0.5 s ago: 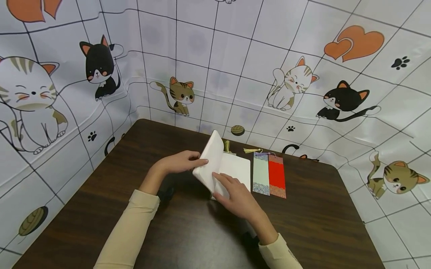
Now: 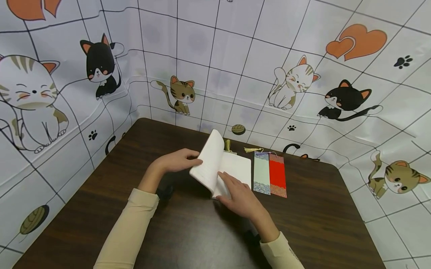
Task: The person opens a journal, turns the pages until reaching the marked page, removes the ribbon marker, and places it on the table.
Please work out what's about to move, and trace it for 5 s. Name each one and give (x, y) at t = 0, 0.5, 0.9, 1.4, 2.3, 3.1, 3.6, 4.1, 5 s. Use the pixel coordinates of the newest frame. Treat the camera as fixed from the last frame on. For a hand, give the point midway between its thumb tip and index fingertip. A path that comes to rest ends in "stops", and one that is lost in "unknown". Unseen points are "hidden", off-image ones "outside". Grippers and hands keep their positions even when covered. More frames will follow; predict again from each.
pale yellow tasseled bookmark: hidden hidden hidden hidden (226, 171) (226, 171) (226, 172) (225, 171) (245, 159)
right hand: (215, 185) (221, 189) (227, 189) (237, 176) (214, 178) (230, 177) (229, 187) (229, 178) (251, 168)

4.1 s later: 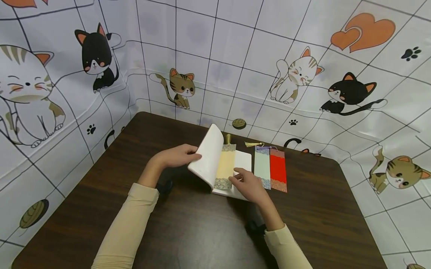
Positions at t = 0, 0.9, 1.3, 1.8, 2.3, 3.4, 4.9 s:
pale yellow tasseled bookmark: (226, 166) (245, 155) (271, 151) (293, 160) (296, 169) (295, 173) (295, 173)
right hand: (229, 173) (251, 163) (277, 161) (298, 170) (303, 177) (290, 170) (221, 186)

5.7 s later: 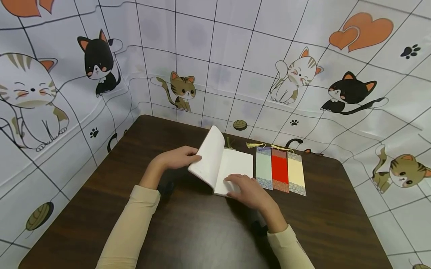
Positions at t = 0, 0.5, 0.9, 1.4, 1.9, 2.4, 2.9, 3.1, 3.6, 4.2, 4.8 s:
right hand: (224, 187) (225, 187) (234, 184) (239, 165) (213, 178) (217, 186) (227, 186) (228, 186) (236, 179) (228, 168) (208, 182)

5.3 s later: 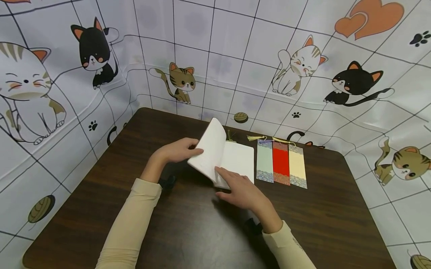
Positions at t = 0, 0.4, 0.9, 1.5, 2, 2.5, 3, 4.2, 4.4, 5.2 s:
left hand: (200, 152) (200, 152) (200, 151) (201, 150) (201, 150) (200, 150) (200, 150) (197, 151) (193, 153) (190, 153)
right hand: (213, 180) (225, 182) (231, 181) (232, 181) (231, 181) (232, 185) (235, 181) (215, 173) (216, 174) (228, 179)

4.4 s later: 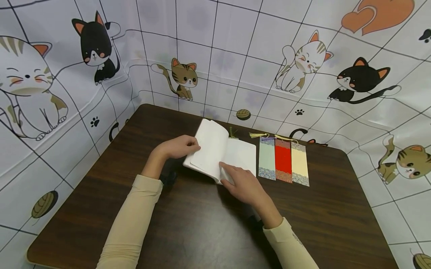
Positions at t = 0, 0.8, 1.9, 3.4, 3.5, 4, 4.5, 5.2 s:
right hand: (218, 172) (230, 177) (231, 175) (236, 157) (229, 162) (218, 170) (215, 175) (230, 166)

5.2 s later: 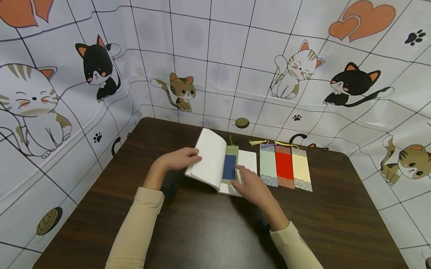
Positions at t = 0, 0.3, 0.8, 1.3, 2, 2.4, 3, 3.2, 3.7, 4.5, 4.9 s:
brown journal with white pages: (220, 164) (221, 164) (221, 165) (222, 165) (222, 165) (222, 165) (223, 164) (224, 163) (228, 162) (241, 166) (241, 170)
blue and green tasseled bookmark: (230, 166) (229, 166) (229, 163) (236, 159) (273, 150) (309, 150) (322, 165) (321, 168) stops
left hand: (195, 160) (195, 160) (196, 161) (195, 162) (195, 161) (195, 160) (196, 160) (198, 159) (210, 150) (240, 171) (239, 188)
right hand: (230, 174) (227, 176) (229, 171) (240, 168) (278, 157) (313, 160) (328, 173) (327, 177) (328, 179) (325, 168) (315, 159)

